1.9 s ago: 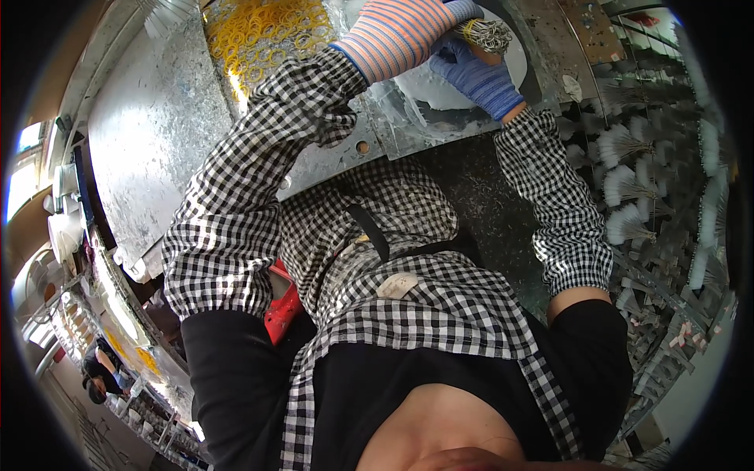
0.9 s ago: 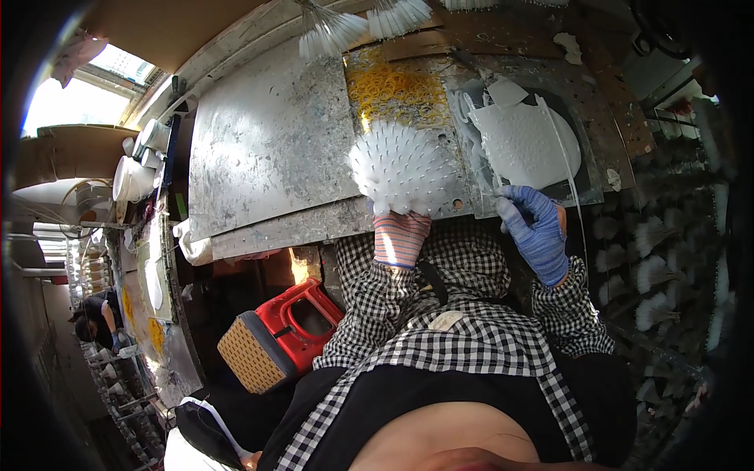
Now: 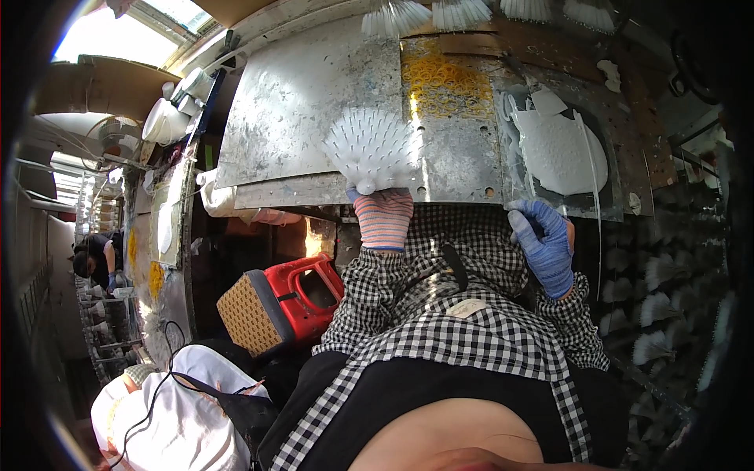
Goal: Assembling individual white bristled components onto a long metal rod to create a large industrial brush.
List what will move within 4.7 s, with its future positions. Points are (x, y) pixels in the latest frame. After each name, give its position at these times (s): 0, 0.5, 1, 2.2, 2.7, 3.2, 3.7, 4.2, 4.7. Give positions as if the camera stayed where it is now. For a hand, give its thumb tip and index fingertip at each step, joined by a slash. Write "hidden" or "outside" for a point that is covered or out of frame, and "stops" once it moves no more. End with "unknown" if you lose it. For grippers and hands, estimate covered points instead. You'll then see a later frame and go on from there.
white bristle bundle with wire stems: (372, 151) (322, 171) (313, 196) (324, 188) (298, 180) (332, 118) (329, 80) (346, 81) (336, 82)
white bristle bundle with wire stems: (395, 16) (395, 16) (395, 16) (395, 16) (395, 16) (395, 16) (392, 11) (381, 20) (377, 24)
left hand: (352, 171)/(367, 154) (301, 198)/(310, 173) (272, 219)/(289, 181) (312, 177)/(300, 158) (287, 148)/(278, 130) (322, 71)/(323, 65) (329, 45)/(330, 44) (335, 44)/(338, 51) (328, 45)/(330, 58)
right hand: (514, 216)/(513, 208) (510, 228)/(508, 217) (493, 243)/(492, 232) (497, 246)/(497, 237) (500, 200)/(500, 186) outside (391, 1)/outside (400, 15)/(398, 3) (399, 19)/(395, 9)

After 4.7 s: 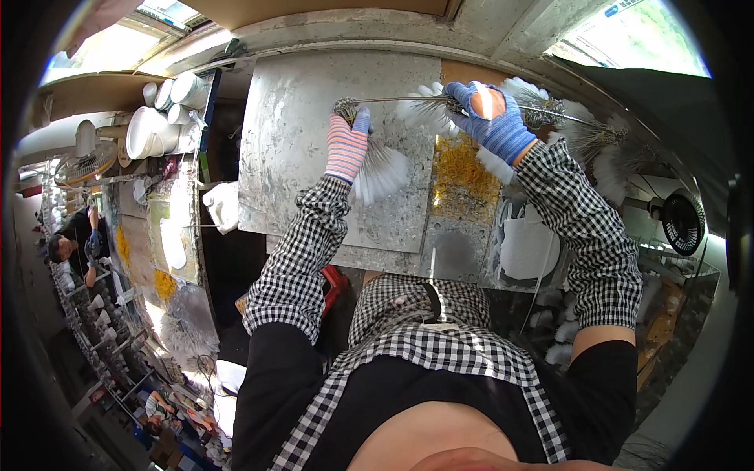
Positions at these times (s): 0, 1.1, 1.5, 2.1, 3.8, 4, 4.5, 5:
white bristle bundle with wire stems: (371, 155) (423, 115) (433, 119) (443, 112) (566, 367) (552, 405) (509, 468) outside
long thin metal rod: (501, 104) (511, 114) (568, 103) (601, 128) (524, 418) (495, 436) outside outside
white bristle bundle with wire stems: (429, 110) (449, 123) (453, 121) (471, 107) (565, 374) (547, 410) (500, 467) outside
white bristle bundle with wire stems: (497, 159) (497, 159) (536, 127) (534, 146) (526, 384) (509, 409) (474, 456) outside
white bristle bundle with wire stems: (528, 101) (528, 101) (533, 98) (538, 108) (534, 388) (512, 417) (466, 465) outside
white bristle bundle with wire stems: (575, 132) (575, 132) (583, 140) (587, 152) (495, 407) (470, 423) (432, 458) outside
white bristle bundle with wire stems: (617, 159) (617, 159) (624, 155) (635, 171) (469, 433) (433, 441) (383, 461) outside
left hand: (366, 108)/(364, 116) (446, 139)/(430, 110) (422, 105)/(412, 92) (398, 76)/(390, 74) (601, 321)/(602, 320) (589, 372)/(589, 374) (535, 458)/(534, 461) outside
right hand: (453, 114)/(451, 94) (463, 120)/(457, 95) (478, 105)/(466, 76) (619, 132)/(615, 125) (483, 444)/(489, 442) (450, 455)/(454, 453) outside outside

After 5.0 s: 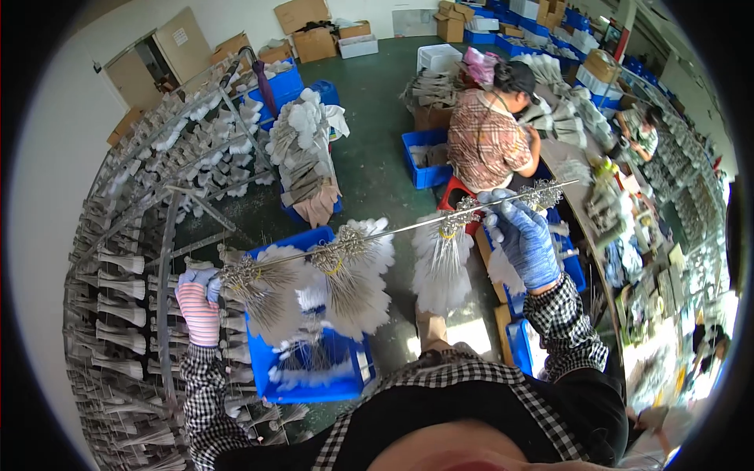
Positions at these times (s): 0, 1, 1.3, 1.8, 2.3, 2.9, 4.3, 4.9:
white bristle bundle with wire stems: (262, 299) (339, 53) (356, 39) (375, 13) (386, 6) outside outside outside
long thin metal rod: (398, 231) (398, 51) (400, 33) (410, 13) (422, 10) outside outside outside
white bristle bundle with wire stems: (283, 273) (348, 60) (363, 45) (380, 21) (391, 7) outside outside outside
white bristle bundle with wire stems: (353, 294) (363, 66) (372, 44) (386, 15) (398, 10) outside outside outside
white bristle bundle with wire stems: (363, 245) (371, 60) (384, 38) (395, 12) (408, 8) outside outside outside
white bristle bundle with wire stems: (443, 261) (401, 81) (408, 54) (410, 23) (421, 20) outside outside outside
white bristle bundle with wire stems: (521, 224) (454, 83) (453, 54) (440, 25) (448, 20) outside outside outside
left hand: (214, 285)/(210, 274) (340, 44)/(342, 41) (348, 33)/(349, 30) (371, 10)/(371, 9) (374, 11)/(374, 10) outside outside outside
right hand: (509, 207)/(494, 195) (423, 36)/(421, 39) (412, 17)/(414, 22) (417, 4)/(421, 7) outside outside outside outside

